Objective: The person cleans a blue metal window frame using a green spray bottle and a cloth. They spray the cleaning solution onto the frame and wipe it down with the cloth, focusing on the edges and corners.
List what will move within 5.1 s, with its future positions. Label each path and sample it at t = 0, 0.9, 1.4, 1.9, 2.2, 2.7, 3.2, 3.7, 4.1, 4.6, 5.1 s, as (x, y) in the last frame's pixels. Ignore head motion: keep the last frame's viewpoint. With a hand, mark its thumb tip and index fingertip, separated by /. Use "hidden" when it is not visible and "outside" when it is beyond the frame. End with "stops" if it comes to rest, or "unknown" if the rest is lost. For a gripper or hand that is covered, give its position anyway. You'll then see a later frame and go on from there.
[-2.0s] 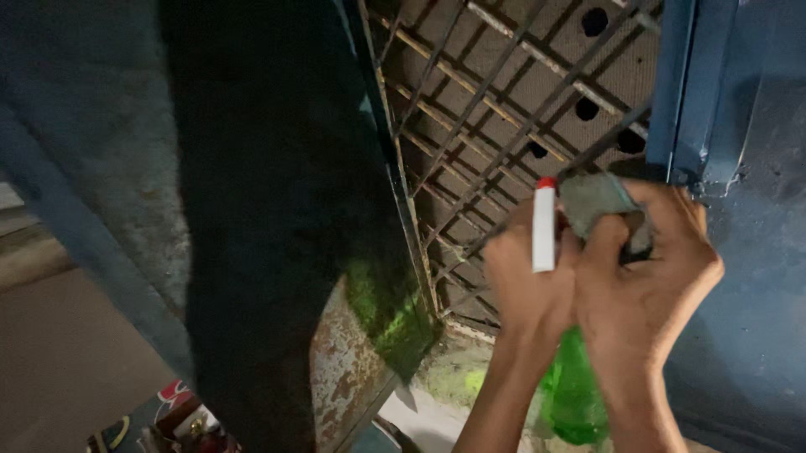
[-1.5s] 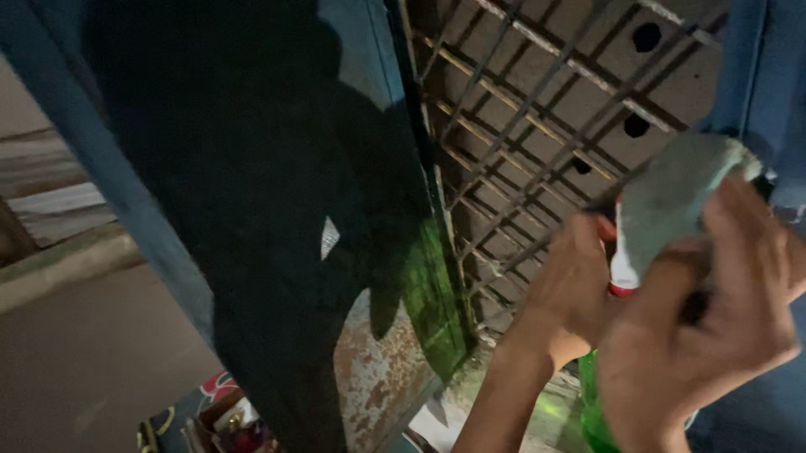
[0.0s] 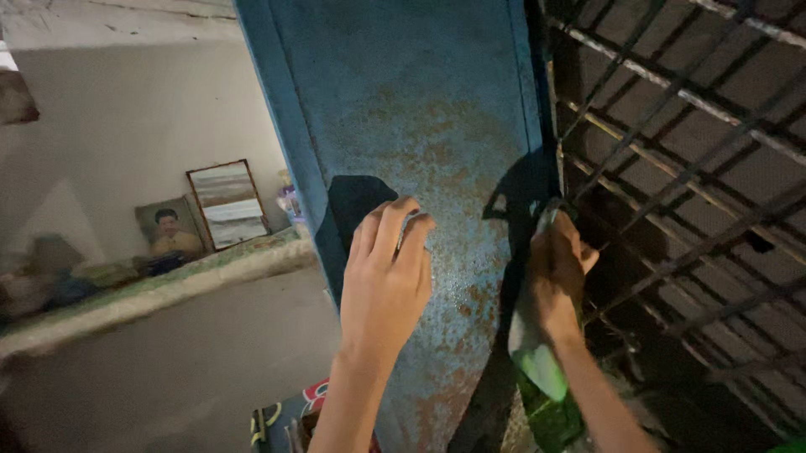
pale green cloth: (531, 315) (525, 289) (504, 193) (530, 295) (517, 350) (520, 233) (499, 274) (409, 254) (452, 212) (450, 216) (434, 229)
blue metal window shutter: (422, 170) (418, 168) (410, 166) (411, 169) (408, 164) (406, 165) (413, 161) (421, 155) (425, 151) (412, 161) (378, 198)
left hand: (417, 244)/(424, 223) (420, 253)/(416, 225) (418, 251)/(414, 226) (417, 252)/(413, 237) (420, 260)/(414, 236) (409, 253)/(411, 232) (318, 214)/(263, 208) (328, 225)/(336, 245) (358, 237)/(350, 242) (352, 240)/(351, 247) (331, 237)/(309, 230)
right hand: (540, 244)/(554, 214) (459, 287)/(431, 233) (514, 255)/(490, 196) (545, 249)/(528, 209) (457, 349)/(428, 312) (525, 293)/(523, 236) (515, 261)/(478, 206) (439, 301)/(395, 254) (478, 284)/(442, 221) (468, 292)/(438, 225) (457, 310)/(422, 242)

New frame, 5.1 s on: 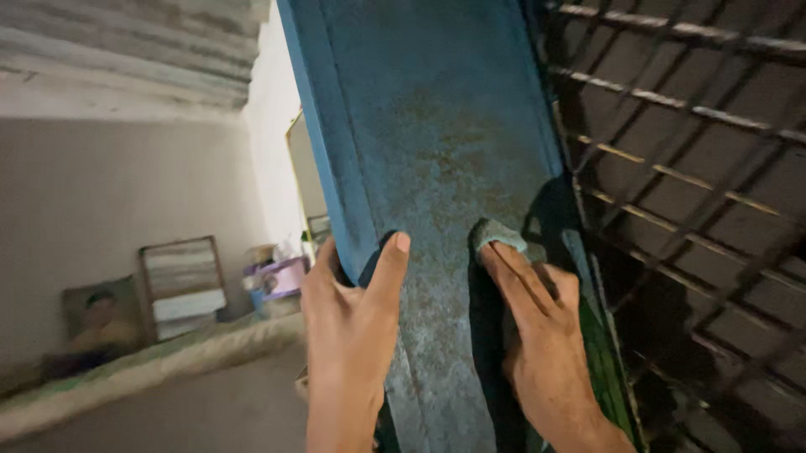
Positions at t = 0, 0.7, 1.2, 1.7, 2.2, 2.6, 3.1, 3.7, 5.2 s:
pale green cloth: (501, 239) (525, 408) outside (613, 446) (456, 296) (527, 336) (515, 371) (525, 377) (409, 366)
blue metal window shutter: (451, 189) (444, 239) (450, 239) (456, 225) (474, 236) (462, 211) (457, 227) (459, 236) (443, 222)
left hand: (399, 228)/(357, 235) (379, 232)/(356, 235) (385, 225)/(342, 225) (399, 239)/(376, 242) (384, 236)/(387, 255) (393, 230)/(391, 252) (385, 239)/(380, 235) (369, 236)/(383, 245) (349, 231)/(376, 239)
right hand: (533, 343)/(489, 254) (517, 351)/(479, 270) (536, 393)/(587, 270) (629, 352)/(590, 250) (425, 396)/(428, 305) (512, 207)/(536, 156) (477, 236)/(496, 175) (504, 402)/(483, 328) (406, 307)/(397, 257)

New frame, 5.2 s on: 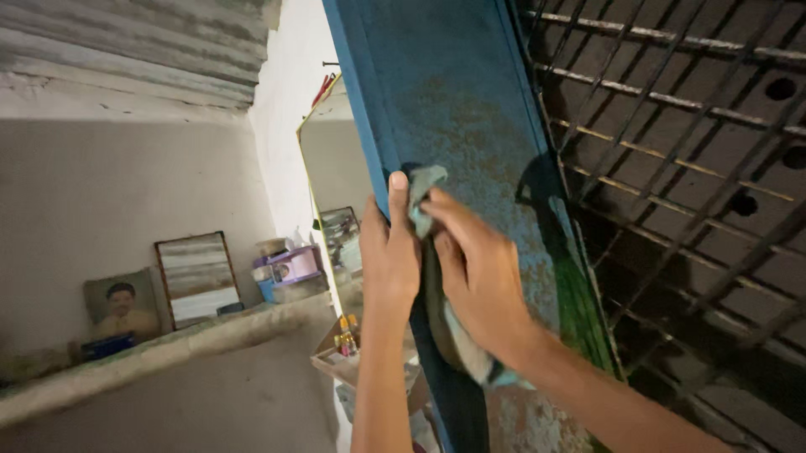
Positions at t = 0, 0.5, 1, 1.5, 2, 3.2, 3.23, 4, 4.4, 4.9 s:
pale green cloth: (441, 283) (442, 306) (435, 298) (428, 262) (433, 262) (442, 313) (441, 313) (429, 249) (442, 264) (458, 245)
left hand: (395, 178)/(407, 197) (387, 178)/(394, 188) (376, 197)/(403, 192) (353, 198)/(406, 191) (371, 178)/(405, 193) (366, 184)/(406, 192) (367, 185)/(405, 191) (330, 210)/(401, 192) (349, 198)/(408, 188) (436, 194)/(413, 200)
right hand: (438, 238)/(430, 200) (449, 354)/(452, 308) (413, 191)/(416, 145) (433, 295)/(437, 244) (420, 307)/(439, 254) (439, 371)/(439, 321) (438, 366)/(438, 315) (426, 318)/(434, 258) (432, 329)/(443, 266) (455, 299)/(457, 243)

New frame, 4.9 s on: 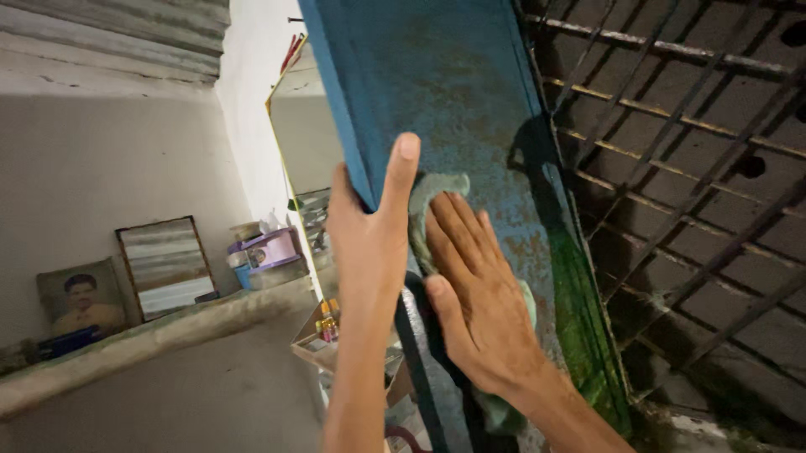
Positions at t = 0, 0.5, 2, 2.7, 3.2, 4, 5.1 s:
pale green cloth: (435, 208) (545, 246) (602, 318) (537, 235) (555, 259) (558, 251) (574, 264)
blue metal window shutter: (447, 138) (473, 153) (478, 142) (469, 154) (463, 155) (449, 152) (442, 149)
left hand: (405, 147)/(381, 161) (454, 186)/(445, 126) (520, 250)/(521, 235) (549, 267)/(511, 230) (542, 262)/(510, 236) (517, 256)/(507, 239) (552, 240)/(532, 216)
right hand: (433, 270)/(433, 207) (543, 245)/(547, 207) (590, 272)/(581, 234) (525, 265)/(529, 233) (566, 226)/(569, 211) (564, 242)/(567, 221) (568, 270)/(559, 245)

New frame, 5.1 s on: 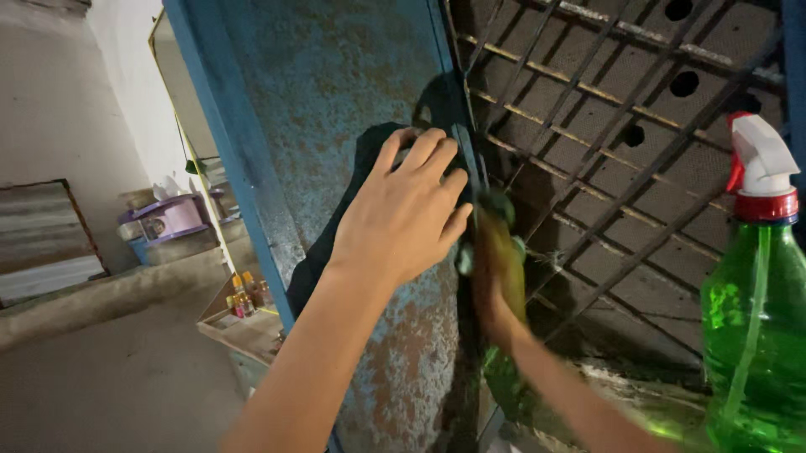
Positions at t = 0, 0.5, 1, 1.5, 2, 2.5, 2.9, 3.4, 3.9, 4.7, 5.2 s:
pale green cloth: (491, 233) (489, 161) (498, 257) (512, 251) (501, 280) (468, 267) (479, 298) (466, 334) (464, 330) (516, 310) (438, 388)
blue metal window shutter: (346, 101) (348, 102) (349, 100) (344, 97) (344, 91) (341, 99) (341, 99) (343, 96) (340, 86) (363, 139) (359, 132)
left hand: (467, 208)/(448, 182) (457, 218)/(443, 188) (453, 216)/(440, 187) (455, 220)/(441, 194) (454, 218)/(445, 196) (445, 220)/(437, 199) (463, 209)/(450, 189) (444, 352)/(444, 285) (366, 329)/(287, 305) (368, 318)/(348, 318) (351, 369)/(355, 377)
right hand: (485, 239)/(477, 213) (469, 215)/(480, 170) (482, 283)/(492, 245) (500, 296)/(514, 237) (492, 336)/(482, 311) (464, 321)/(458, 270) (488, 347)/(469, 304) (462, 390)/(452, 359) (480, 367)/(458, 326) (524, 370)/(512, 305) (450, 429)/(418, 402)

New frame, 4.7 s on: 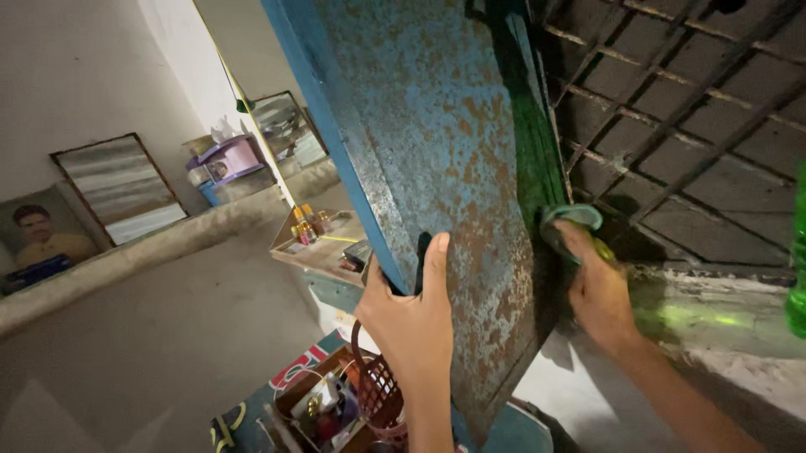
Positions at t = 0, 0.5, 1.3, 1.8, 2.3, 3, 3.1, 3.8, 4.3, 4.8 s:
pale green cloth: (569, 229) (501, 303) (503, 321) (560, 277) (529, 292) (528, 293) (523, 290) (398, 216) (486, 378) (474, 340)
blue metal window shutter: (416, 50) (410, 43) (424, 67) (426, 81) (418, 79) (413, 79) (406, 72) (399, 69) (415, 106) (413, 118)
left hand: (437, 237)/(414, 241) (423, 286)/(424, 296) (408, 321)/(420, 355) (400, 348)/(419, 346) (407, 388)/(398, 360) (391, 347)/(414, 339) (381, 345)/(414, 337) (337, 264)/(388, 236) (440, 270)/(426, 254) (431, 278)/(404, 250)
right hand: (580, 286)/(565, 225) (514, 340)/(484, 316) (522, 382)/(490, 327) (588, 314)/(558, 255) (548, 348)/(517, 274) (543, 349)/(513, 280) (540, 351)/(511, 283) (378, 262)/(380, 228) (502, 371)/(496, 355) (481, 352)/(475, 307)

